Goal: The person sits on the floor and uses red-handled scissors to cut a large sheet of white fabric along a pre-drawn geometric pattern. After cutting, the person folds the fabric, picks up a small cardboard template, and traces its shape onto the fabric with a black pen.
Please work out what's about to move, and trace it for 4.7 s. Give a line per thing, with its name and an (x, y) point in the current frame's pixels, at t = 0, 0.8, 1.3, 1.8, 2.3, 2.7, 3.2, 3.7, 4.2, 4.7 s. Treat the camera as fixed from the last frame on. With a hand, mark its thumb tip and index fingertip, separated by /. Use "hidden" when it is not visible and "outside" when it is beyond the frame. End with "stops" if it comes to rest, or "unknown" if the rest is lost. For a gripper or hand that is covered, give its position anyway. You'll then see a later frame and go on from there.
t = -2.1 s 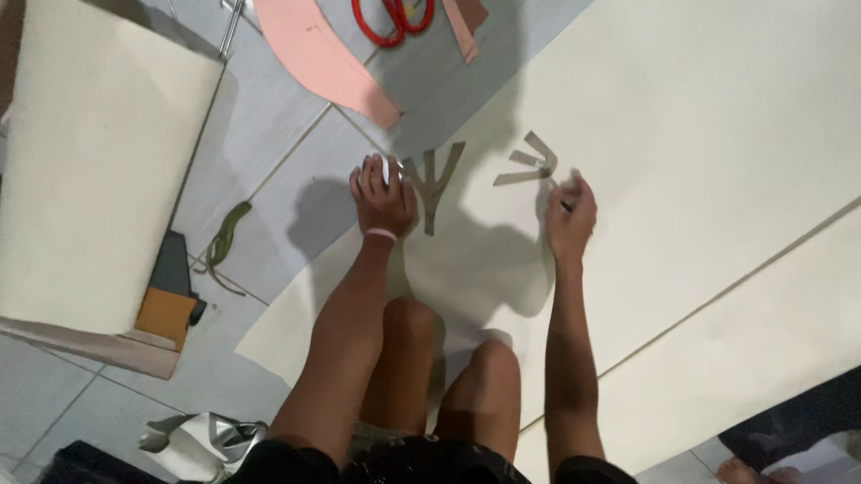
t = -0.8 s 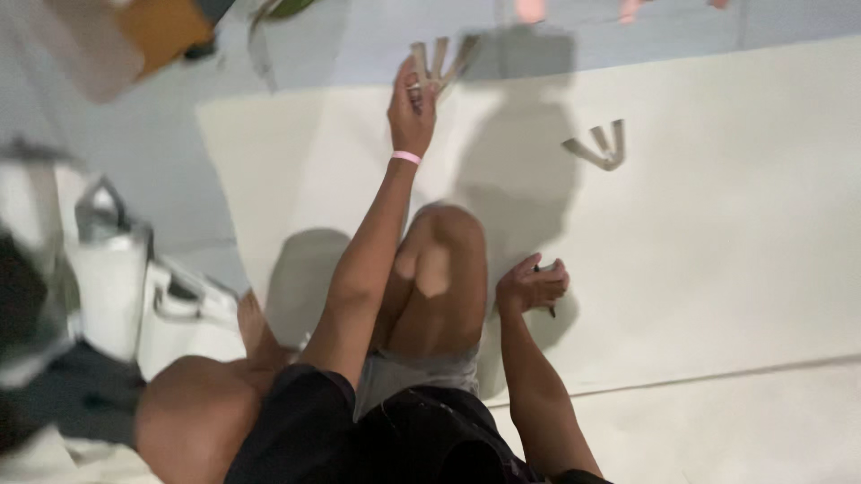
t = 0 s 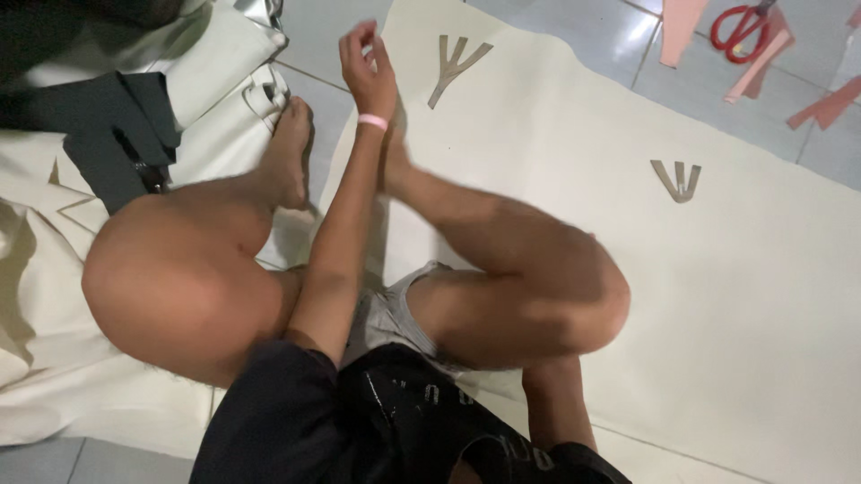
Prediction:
three-pronged cardboard template with stem: (448, 71) (448, 71) (448, 71) (448, 71) (437, 25) (429, 27) (416, 21) (397, 9) stops
black pen: hidden hidden (527, 321) (513, 327) (535, 304) (525, 142) (439, 60) (426, 48) stops
left hand: (383, 34)/(379, 17) (442, 119)/(439, 93) (440, 106)/(429, 73) (440, 95)/(427, 65) (430, 41)/(430, 22) (393, 33)/(398, 5) (374, 43)/outside stops
right hand: (572, 260)/(582, 272) (542, 226)/(557, 229) (506, 259)/(523, 261) (484, 283)/(504, 283) (546, 283)/(557, 290) (527, 134)/(542, 119) (395, 52)/(438, 23) (380, 39)/(420, 10) stops

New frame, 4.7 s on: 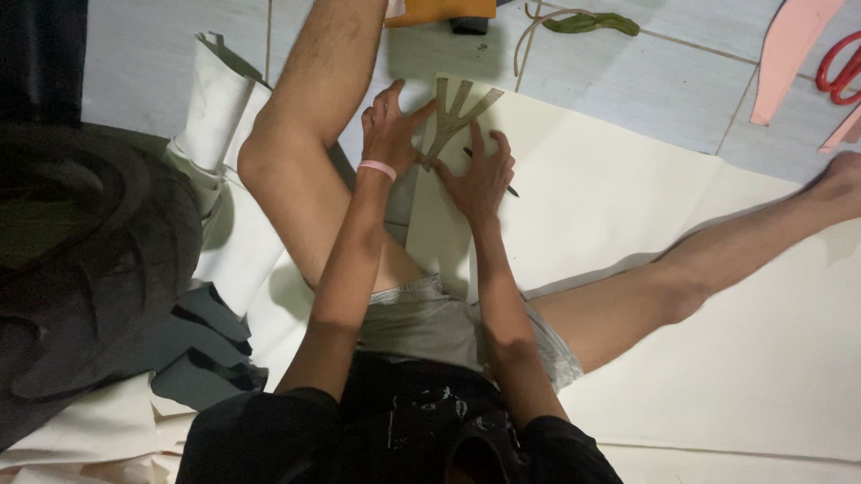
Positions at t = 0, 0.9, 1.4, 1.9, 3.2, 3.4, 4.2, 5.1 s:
three-pronged cardboard template with stem: (448, 125) (449, 124) (456, 110) (451, 111) (454, 112) (454, 114) (454, 114) (456, 105)
black pen: (491, 172) (492, 171) (514, 97) (430, 140) (458, 66) (461, 69) (476, 73) (479, 112)
left hand: (423, 164)/(434, 106) (427, 164)/(435, 104) (462, 147)/(467, 130) (467, 140)/(476, 118) (446, 134)/(444, 130) (434, 135)/(435, 127) (428, 141)/(445, 106) (430, 144)/(448, 104)
right hand: (433, 164)/(476, 124) (434, 163)/(475, 123) (510, 111)/(505, 96) (421, 152)/(421, 147) (457, 66)/(455, 70) (460, 71)/(458, 69) (472, 76)/(472, 73) (475, 117)/(474, 112)

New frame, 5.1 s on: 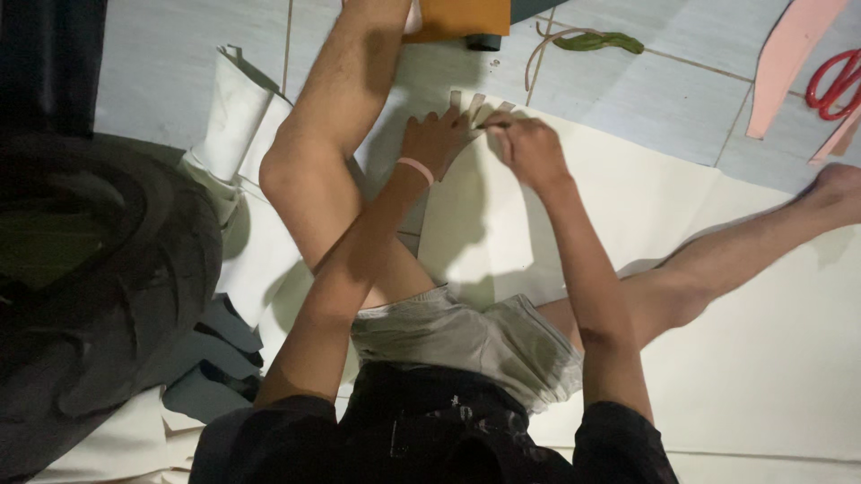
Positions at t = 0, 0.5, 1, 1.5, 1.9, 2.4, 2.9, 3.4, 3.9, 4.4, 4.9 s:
three-pronged cardboard template with stem: (471, 117) (470, 129) (466, 129) (464, 132) (466, 132) (449, 147) (442, 137) (434, 137) (509, 156) (499, 153) (499, 153)
black pen: (498, 125) (529, 99) (514, 118) (439, 192) (452, 194) (519, 231) (529, 228) (537, 227) (535, 212) (534, 202) (536, 200)
left hand: (444, 155)/(463, 116) (437, 168)/(465, 116) (441, 162)/(467, 115) (436, 156)/(466, 117) (438, 171)/(468, 119) (447, 145)/(444, 135) (438, 138)/(443, 103) (425, 145)/(428, 122) (481, 163)/(489, 128) (453, 179)/(483, 152) (454, 178)/(484, 155)
right hand: (493, 129)/(492, 125) (524, 100)/(525, 98) (509, 126)/(511, 118) (442, 213)/(438, 202) (458, 212)/(457, 202) (521, 234)/(516, 223) (530, 232)/(526, 221) (543, 230)/(536, 222) (510, 214)/(530, 193) (495, 202)/(509, 172) (500, 196)/(510, 169)

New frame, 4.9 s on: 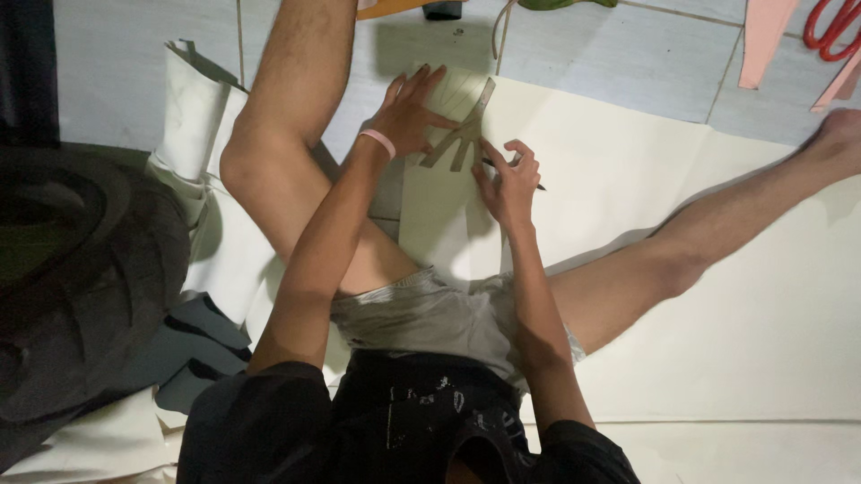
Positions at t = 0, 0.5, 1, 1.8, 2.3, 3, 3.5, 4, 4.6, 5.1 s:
black pen: (514, 173) (511, 173) (513, 174) (508, 115) (434, 152) (508, 71) (513, 91) (494, 182) (449, 180) (464, 172)
left hand: (427, 157)/(456, 130) (427, 159)/(457, 130) (427, 159)/(457, 130) (428, 151)/(467, 126) (439, 156)/(486, 130) (484, 147)/(482, 139) (452, 148)/(464, 145) (452, 147)/(470, 137) (450, 138)/(470, 115) (449, 147)/(461, 145)
right hand: (477, 172)/(484, 143) (477, 171)/(483, 142) (476, 171)/(482, 144) (501, 127)/(504, 111) (436, 164)/(432, 163) (503, 72)/(504, 68) (512, 97)/(508, 89) (493, 187)/(485, 178) (450, 186)/(445, 174) (467, 183)/(462, 165)

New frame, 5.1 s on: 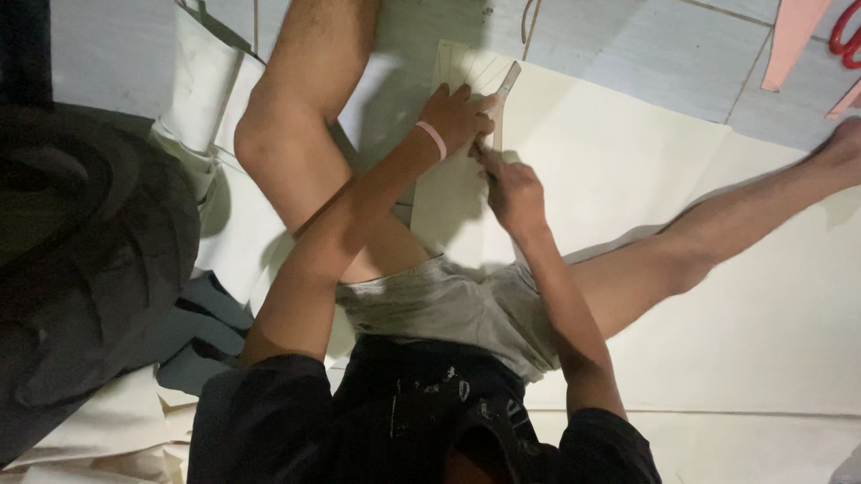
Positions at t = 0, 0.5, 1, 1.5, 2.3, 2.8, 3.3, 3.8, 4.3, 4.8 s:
three-pronged cardboard template with stem: (496, 108) (494, 110) (496, 109) (495, 108) (479, 111) (503, 109) (526, 126) (529, 120) stops
black pen: (486, 160) (502, 171) (519, 149) (532, 168) (570, 188) (593, 197) (559, 172) (563, 159) stops
left hand: (468, 132)/(480, 131) (466, 133)/(482, 133) (467, 134)/(486, 133) (471, 134)/(497, 129) (460, 119)/(485, 92) (498, 107)/(497, 92) (496, 161)/(508, 115) (501, 152)/(517, 108) (506, 162)/(518, 106) (513, 164)/(518, 105)
right hand: (488, 171)/(485, 153) (499, 176)/(493, 165) (518, 153)/(512, 145) (533, 172)/(526, 164) (578, 189)/(569, 179) (596, 189)/(586, 187) (514, 177)/(552, 140) (510, 165)/(555, 121) stops

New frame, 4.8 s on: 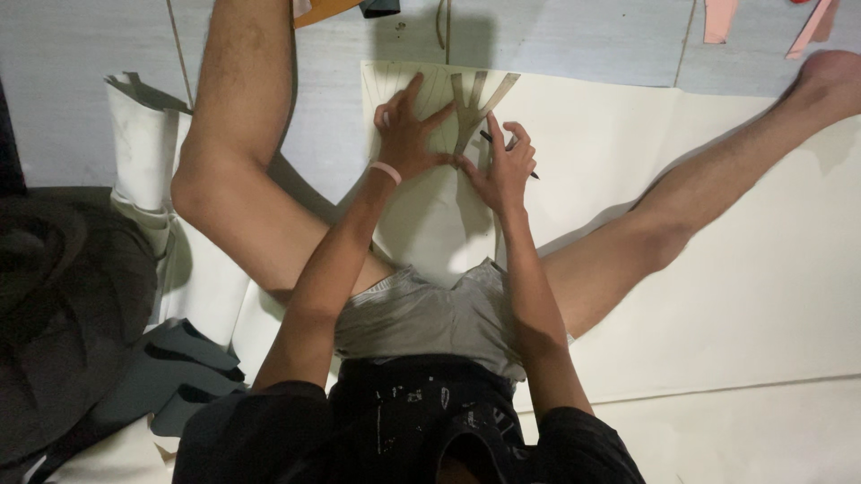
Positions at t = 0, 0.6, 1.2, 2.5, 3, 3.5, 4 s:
black pen: (509, 153) (508, 154) (509, 154) (536, 121) (460, 142) (467, 59) (480, 67)
left hand: (460, 167)/(453, 109) (446, 155)/(454, 108) (447, 153)/(456, 109) (473, 133)/(465, 104) (510, 141)/(499, 123) (495, 130)/(486, 116) (459, 133)/(459, 112)
right hand: (459, 162)/(491, 116) (458, 161)/(491, 115) (460, 163)/(492, 116) (502, 124)/(515, 103) (466, 155)/(455, 154) (463, 65)/(465, 66) (477, 70)/(478, 76)

